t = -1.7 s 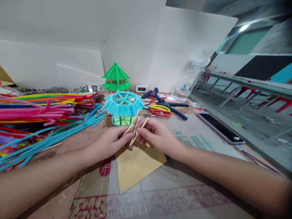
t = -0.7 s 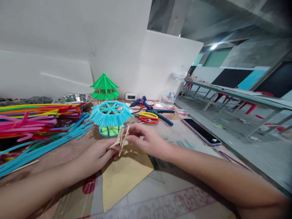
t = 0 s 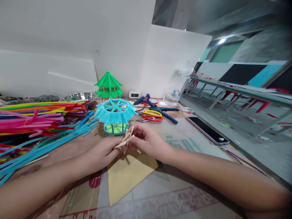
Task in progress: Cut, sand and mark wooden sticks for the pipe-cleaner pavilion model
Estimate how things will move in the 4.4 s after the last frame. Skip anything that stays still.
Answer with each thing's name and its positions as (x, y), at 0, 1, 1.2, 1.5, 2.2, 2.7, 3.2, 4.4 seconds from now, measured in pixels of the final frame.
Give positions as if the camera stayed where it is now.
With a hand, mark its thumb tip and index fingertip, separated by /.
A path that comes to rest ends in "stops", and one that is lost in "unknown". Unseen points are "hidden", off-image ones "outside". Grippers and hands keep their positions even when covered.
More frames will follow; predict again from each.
short wooden stick: hidden (132, 135) (132, 135) (132, 135) (148, 113) (145, 119) (140, 129) hidden
right hand: (126, 139)/(128, 137) (142, 133)/(142, 133) (142, 132)/(142, 132) (144, 132)/(141, 129) (143, 111)/(142, 119) (142, 116)/(142, 122) (134, 134)/(137, 139) (134, 135)/(136, 139)

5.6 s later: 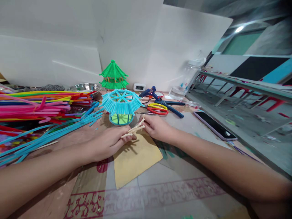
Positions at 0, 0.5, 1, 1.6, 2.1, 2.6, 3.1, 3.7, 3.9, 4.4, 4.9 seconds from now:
bunch of short wooden sticks: (133, 130) (133, 128) (132, 129) (133, 129) (132, 129) (130, 126) (129, 125) (131, 128) (131, 127) stops
short wooden stick: hidden (151, 114) (152, 118) (147, 117) (145, 117) (145, 117) (145, 118) (142, 126) (140, 127) (143, 117) (149, 116)
left hand: (132, 136)/(130, 142) (132, 135)/(135, 140) (131, 135)/(135, 139) (132, 135)/(133, 140) (132, 135)/(134, 140) (131, 132)/(133, 139) (132, 131)/(135, 138) (132, 132)/(133, 140) (132, 133)/(132, 141) (132, 133)/(133, 140) (131, 132)/(135, 138)
right hand: (138, 127)/(140, 131) (149, 109)/(150, 115) (149, 109)/(152, 116) (141, 125)/(145, 131) (142, 120)/(146, 125) (138, 121)/(136, 124) (144, 111)/(145, 118) (139, 128)/(142, 131) (139, 128)/(141, 131) (138, 128)/(141, 130) (147, 110)/(148, 116)

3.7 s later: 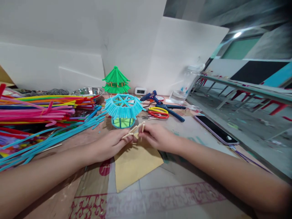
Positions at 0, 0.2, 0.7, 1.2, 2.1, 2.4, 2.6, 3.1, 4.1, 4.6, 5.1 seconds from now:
bunch of short wooden sticks: (133, 131) (132, 130) (132, 129) (131, 129) (131, 130) (132, 129) (131, 130) (130, 130) (131, 130) (133, 128) (151, 115)
short wooden stick: (143, 129) (142, 130) (144, 120) (150, 119) (153, 125) stops
left hand: (134, 135)/(134, 143) (134, 136)/(133, 144) (134, 136)/(134, 143) (133, 135)/(136, 141) (133, 135)/(137, 141) (132, 135)/(136, 141) (132, 135)/(135, 141) (133, 136)/(136, 141) (133, 135)/(136, 141) (134, 134)/(133, 144) (132, 128)/(136, 138)
right hand: (140, 131)/(143, 134) (140, 131)/(142, 134) (139, 131)/(142, 133) (147, 113)/(149, 119) (154, 122)/(152, 123) (155, 118)/(152, 117) (157, 117)/(156, 117) (157, 112)/(153, 111) (154, 115)/(153, 114) (134, 129)/(131, 132) (148, 111)/(147, 115)

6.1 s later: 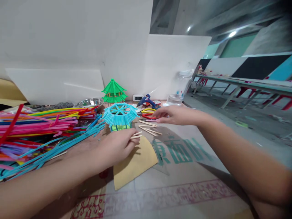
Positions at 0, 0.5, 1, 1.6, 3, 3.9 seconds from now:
left hand: (139, 137)/(137, 139) (154, 129)/(159, 123) (84, 112)/(86, 115) (69, 123)/(69, 117) (79, 118)/(80, 113) (73, 119)/(75, 115)
right hand: (156, 122)/(153, 119) (162, 124)/(159, 123) (145, 126)/(145, 130) (124, 149)/(128, 158) (98, 160)/(96, 160) (117, 158)/(110, 161)

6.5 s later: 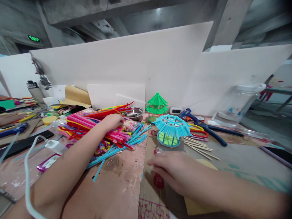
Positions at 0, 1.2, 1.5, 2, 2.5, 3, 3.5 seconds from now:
long wooden chopstick: hidden (130, 126) (151, 134) (192, 118) (188, 101) (184, 112) (194, 106)
long wooden chopstick: hidden (129, 127) (151, 135) (196, 119) (198, 100) (187, 113) (205, 105)
clear and red chopstick wrapper: hidden (130, 126) (149, 134) (192, 118) (199, 108) (195, 119) (207, 115)
right hand: (157, 167)/(151, 172) (136, 133)/(136, 133) (168, 140)/(171, 142) (232, 114)/(218, 107) (219, 123)/(215, 137) (209, 134)/(194, 140) (223, 123)/(213, 139)

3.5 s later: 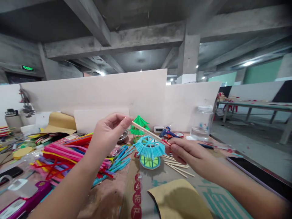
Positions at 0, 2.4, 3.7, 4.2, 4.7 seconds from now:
long wooden chopstick: (149, 132) (147, 125) (160, 138) (134, 142) (141, 145)
long wooden chopstick: (149, 133) (144, 133) (125, 205) stops
left hand: (131, 117)/(130, 121) (113, 119)/(111, 121) (145, 133)/(143, 133) (133, 121)/(137, 130) (141, 130)/(145, 141)

